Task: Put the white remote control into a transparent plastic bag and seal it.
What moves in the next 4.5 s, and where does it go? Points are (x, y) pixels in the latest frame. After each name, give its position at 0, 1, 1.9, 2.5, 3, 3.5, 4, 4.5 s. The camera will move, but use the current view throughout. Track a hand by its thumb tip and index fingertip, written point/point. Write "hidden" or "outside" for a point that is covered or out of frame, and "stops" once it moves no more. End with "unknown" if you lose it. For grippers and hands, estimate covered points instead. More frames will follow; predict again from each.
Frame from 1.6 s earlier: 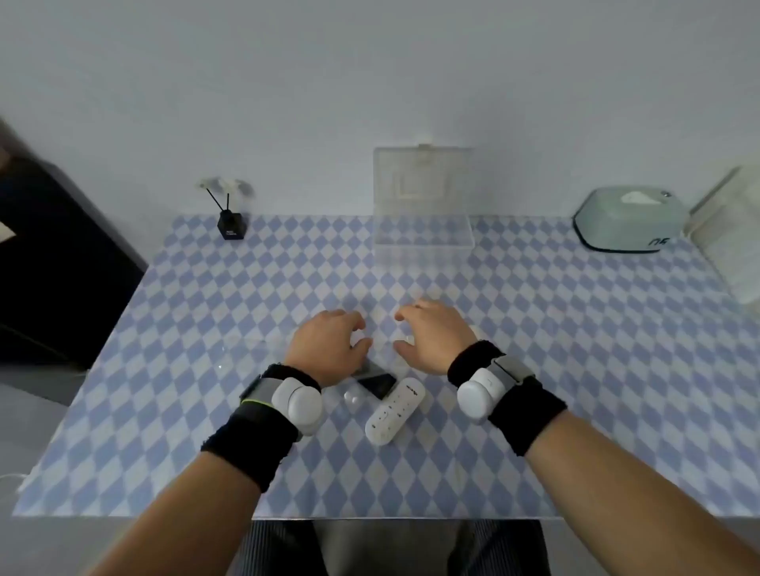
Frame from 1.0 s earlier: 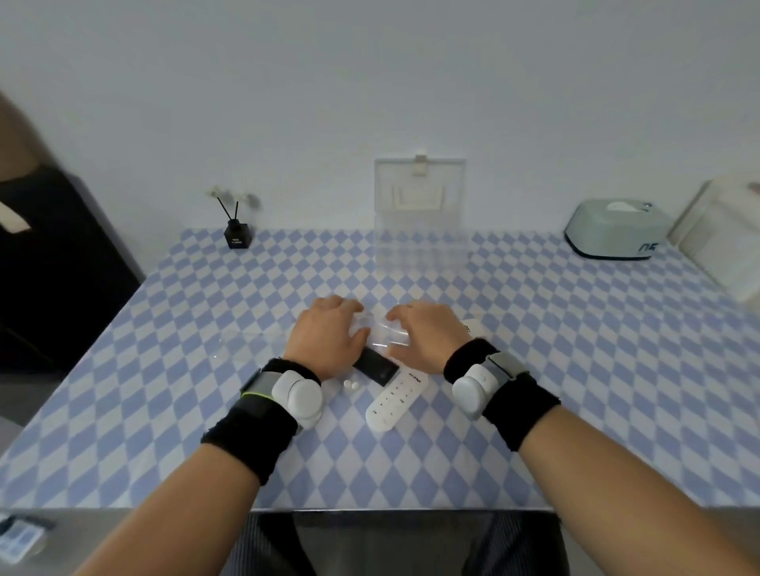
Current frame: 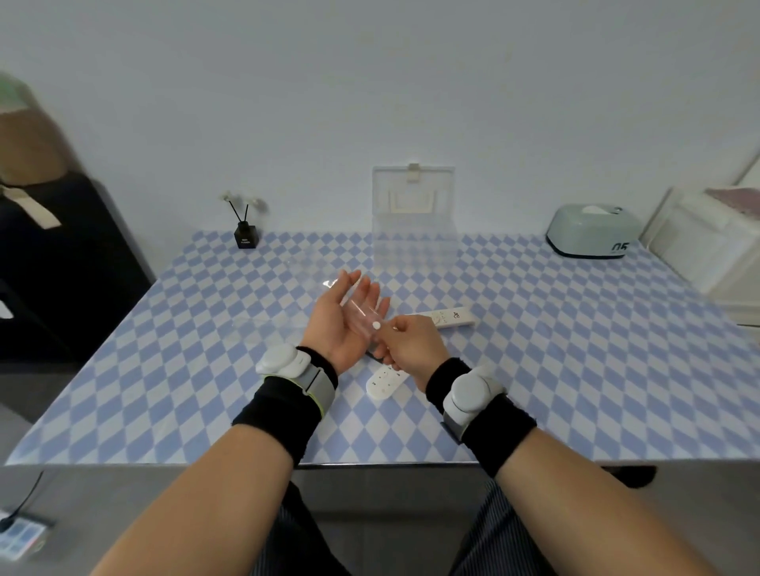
white oval remote control: (387, 379) (405, 368) (375, 354) (358, 337) (354, 324) (352, 308) (352, 293) (339, 292)
transparent plastic bag: (350, 305) (326, 316) (312, 301) (322, 299) (335, 302) (347, 304) (359, 304) (353, 307)
left hand: (351, 271)/(363, 278) (316, 271)/(330, 290) (297, 265)/(317, 287) (330, 275)/(336, 281) (345, 283)/(364, 290) (357, 283)/(380, 292) (375, 291)/(388, 300) (368, 301)/(372, 299)
right hand: (368, 316)/(378, 345) (399, 367)/(428, 338) (384, 354)/(378, 362) (378, 363)/(373, 340) (369, 346)/(372, 331) (368, 332)/(377, 331) (370, 323)/(384, 349) (381, 351)/(372, 321)

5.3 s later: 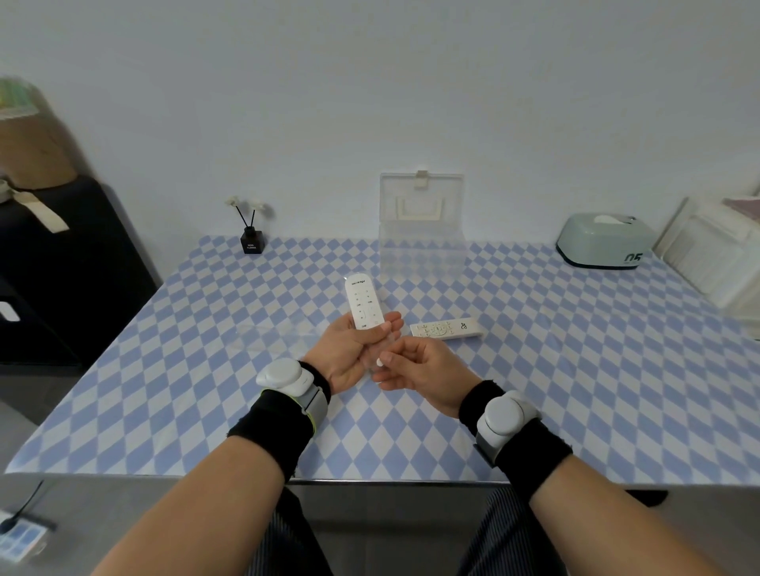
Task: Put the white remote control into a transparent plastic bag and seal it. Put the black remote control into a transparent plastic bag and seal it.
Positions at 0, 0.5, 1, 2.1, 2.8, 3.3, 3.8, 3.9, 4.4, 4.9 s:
white oval remote control: (365, 303) (365, 305) (367, 307) (368, 311) (538, 328) stops
transparent plastic bag: (369, 321) (370, 322) (372, 322) (374, 323) (540, 334) stops
transparent plastic bag: hidden hidden hidden hidden hidden (301, 350) (314, 294) (312, 293) (349, 296) (333, 305)
left hand: (388, 330)/(391, 317) (389, 332)/(393, 319) (391, 334)/(397, 322) (381, 317)/(388, 316) (374, 320)/(376, 318) (349, 348)/(297, 339) (339, 295)/(343, 294) (339, 281)/(350, 289) (357, 271)/(371, 288) (319, 261)/(347, 280)
right hand: (382, 357)/(378, 360) (383, 355)/(381, 361) (385, 357)/(386, 360) (383, 352)/(397, 345) (527, 342)/(554, 353) (442, 327)/(469, 314) (347, 310)/(351, 330) (346, 328)/(353, 325) (371, 326)/(374, 351) (371, 326)/(388, 351)

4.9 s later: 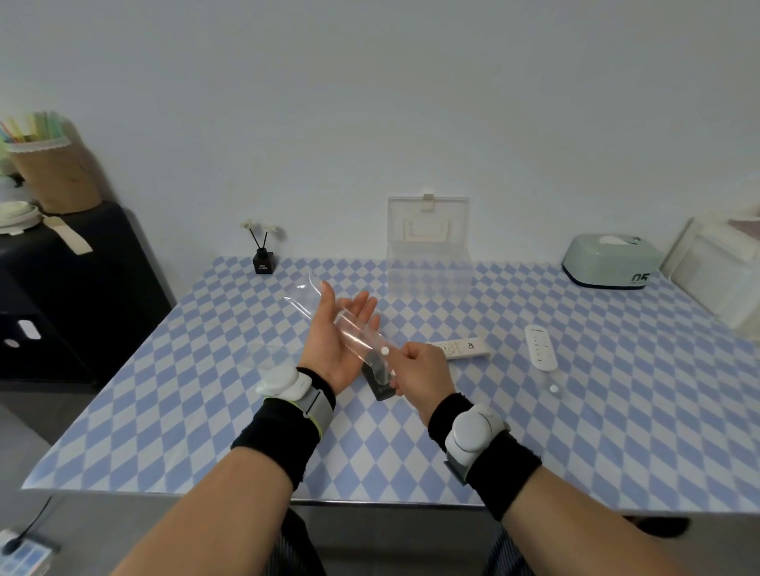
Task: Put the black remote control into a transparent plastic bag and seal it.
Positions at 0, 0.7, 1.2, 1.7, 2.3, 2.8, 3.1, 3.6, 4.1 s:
black remote control: (378, 380) (378, 380) (358, 354) (371, 345) (374, 351) (359, 347) (344, 336) (356, 320) (361, 319)
transparent plastic bag: (342, 324) (318, 323) (287, 329) (294, 332) (301, 325) (322, 323) (328, 326) (354, 328) (358, 329)
left hand: (329, 282)/(356, 301) (318, 290)/(330, 317) (293, 297)/(304, 312) (280, 296)/(299, 321) (294, 291)/(313, 314) (338, 302)/(345, 308) (343, 303)/(350, 310) (371, 308)/(384, 320) (384, 322)/(383, 318)
right hand: (380, 345)/(396, 370) (372, 354)/(370, 367) (368, 380)/(383, 378) (400, 355)/(402, 374) (385, 367)/(388, 365) (352, 379)/(359, 365) (366, 369)/(363, 355) (367, 351)/(392, 354) (375, 362)/(390, 352)

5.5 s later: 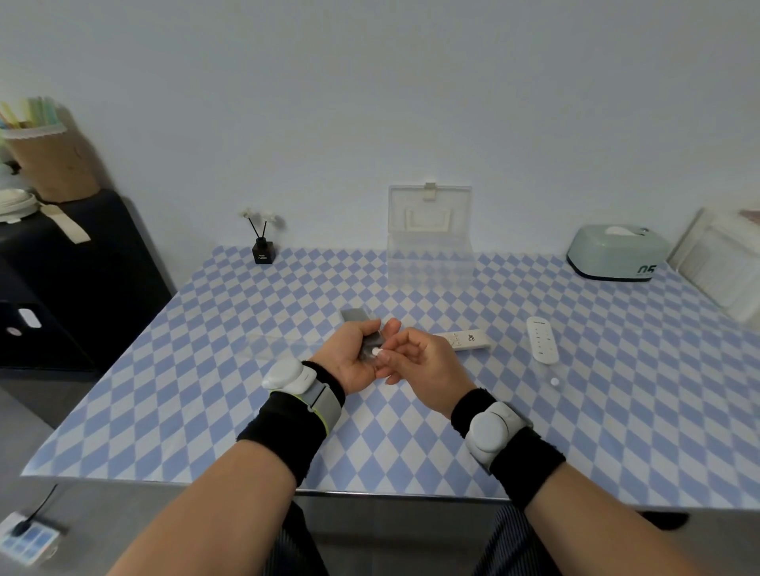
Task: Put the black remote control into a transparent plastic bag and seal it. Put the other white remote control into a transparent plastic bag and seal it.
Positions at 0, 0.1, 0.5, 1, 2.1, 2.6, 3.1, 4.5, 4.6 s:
black remote control: (363, 330) (364, 331) (368, 330) (371, 330) (372, 316) (446, 321) (518, 332) (513, 339) (513, 339)
transparent plastic bag: (366, 334) (366, 334) (370, 333) (372, 333) (375, 321) (448, 323) (519, 334) (515, 343) (515, 343)
transparent plastic bag: (281, 346) (281, 346) (281, 346) (281, 346) (281, 346) (281, 346) (281, 346) (383, 334) (388, 322)
left hand: (384, 326)/(397, 332) (386, 326)/(396, 332) (388, 325)/(402, 332) (393, 328)/(407, 333) (388, 305)/(411, 309) (452, 328)/(464, 343) (410, 321)/(413, 322) (388, 348)/(398, 319) (383, 338)/(379, 300)
right hand: (382, 352)/(384, 355) (381, 354)/(384, 355) (380, 350)/(386, 353) (383, 354)/(389, 355) (377, 357)/(393, 341) (439, 360)/(446, 348) (513, 357)/(525, 349) (397, 350)/(397, 340) (408, 344)/(407, 337)

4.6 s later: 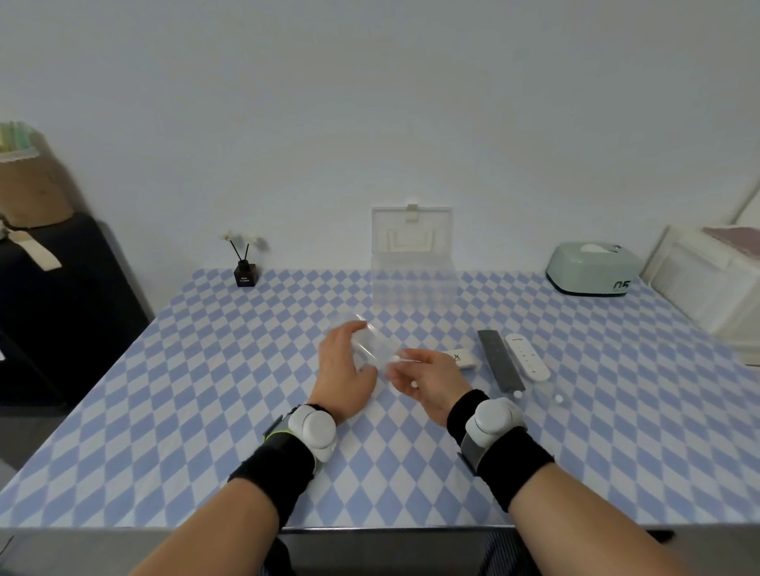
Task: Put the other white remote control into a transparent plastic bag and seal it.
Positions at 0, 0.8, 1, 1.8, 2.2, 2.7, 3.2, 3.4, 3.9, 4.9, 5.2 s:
white rectangular remote control: (452, 359) (452, 359) (452, 359) (406, 355) (370, 385) (362, 374) (342, 377) (341, 373) (336, 354) (330, 322) (340, 321)
transparent plastic bag: (373, 344) (347, 350) (341, 347) (303, 348) (300, 349) (302, 348) (314, 339) (317, 341) (328, 343) (344, 342) (350, 338)
left hand: (367, 362)/(362, 323) (331, 304)/(354, 317) (348, 309)/(353, 328) (297, 310)/(302, 318) (301, 313)/(306, 321) (310, 311)/(314, 327) (328, 327)/(331, 321) (326, 324)/(341, 324) (339, 322)/(349, 325) (366, 346)/(367, 328) (372, 356)/(371, 329)
right hand: (393, 367)/(392, 359) (365, 379)/(371, 398) (364, 376)/(367, 394) (411, 371)/(412, 354) (385, 398)/(377, 387) (366, 392)/(374, 368) (345, 407)/(348, 361) (352, 407)/(350, 363) (353, 384)/(363, 364) (373, 396)/(364, 367) (364, 380)/(353, 383)

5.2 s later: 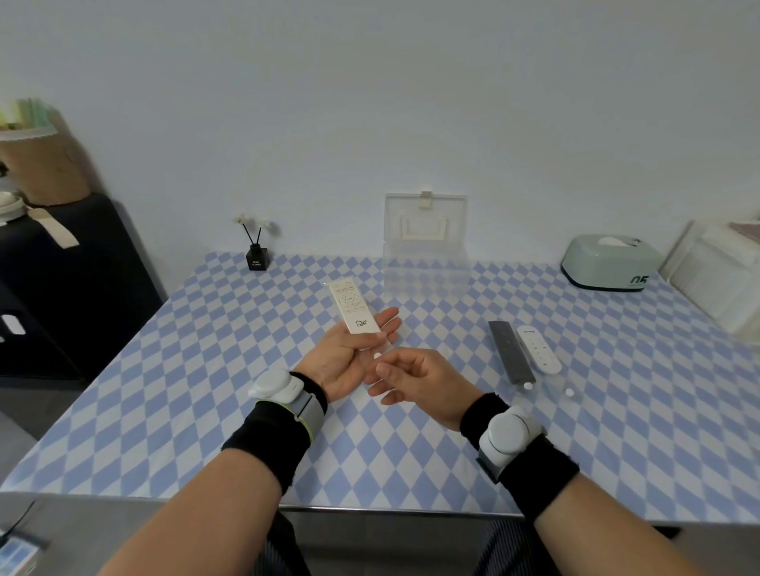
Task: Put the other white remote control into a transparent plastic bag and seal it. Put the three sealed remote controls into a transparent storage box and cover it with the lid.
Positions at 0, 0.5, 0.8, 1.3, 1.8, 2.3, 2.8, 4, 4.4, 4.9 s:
white oval remote control: (538, 349) (538, 349) (538, 349) (538, 349) (538, 349) (538, 349) hidden (521, 321) (491, 249) (456, 244)
black remote control: (511, 352) (511, 352) (511, 352) (511, 352) (511, 352) (511, 352) (504, 340) (525, 313) (493, 243) (457, 240)
white rectangular remote control: (354, 306) (364, 307) (365, 307) (369, 309) (365, 321) (375, 335) (441, 329) (444, 280) (437, 256) (433, 272)
transparent plastic bag: (546, 361) (546, 361) (546, 361) (546, 361) (546, 361) (546, 361) hidden (524, 325) (494, 251) (459, 247)
transparent plastic bag: (513, 355) (513, 355) (513, 355) (513, 355) (513, 355) (513, 355) (504, 342) (526, 314) (494, 244) (458, 241)
transparent plastic bag: (362, 324) (369, 324) (369, 324) (372, 326) (369, 331) (377, 344) (438, 334) (439, 281) (434, 257) (429, 272)
left hand: (384, 342)/(383, 316) (391, 347)/(387, 312) (392, 348)/(381, 309) (396, 351)/(390, 315) (386, 321)/(391, 316) (383, 334)/(392, 346) (448, 355)/(435, 333) (434, 295)/(430, 272) (429, 264)/(426, 253) (424, 265)/(419, 265)
right hand: (376, 365)/(365, 368) (386, 356)/(375, 362) (383, 362)/(377, 363) (383, 366)/(383, 372) (381, 369)/(383, 370) (381, 372)/(399, 379) (490, 351)/(515, 338) (529, 332)/(542, 321) (495, 261)/(505, 244) (460, 256)/(466, 239)

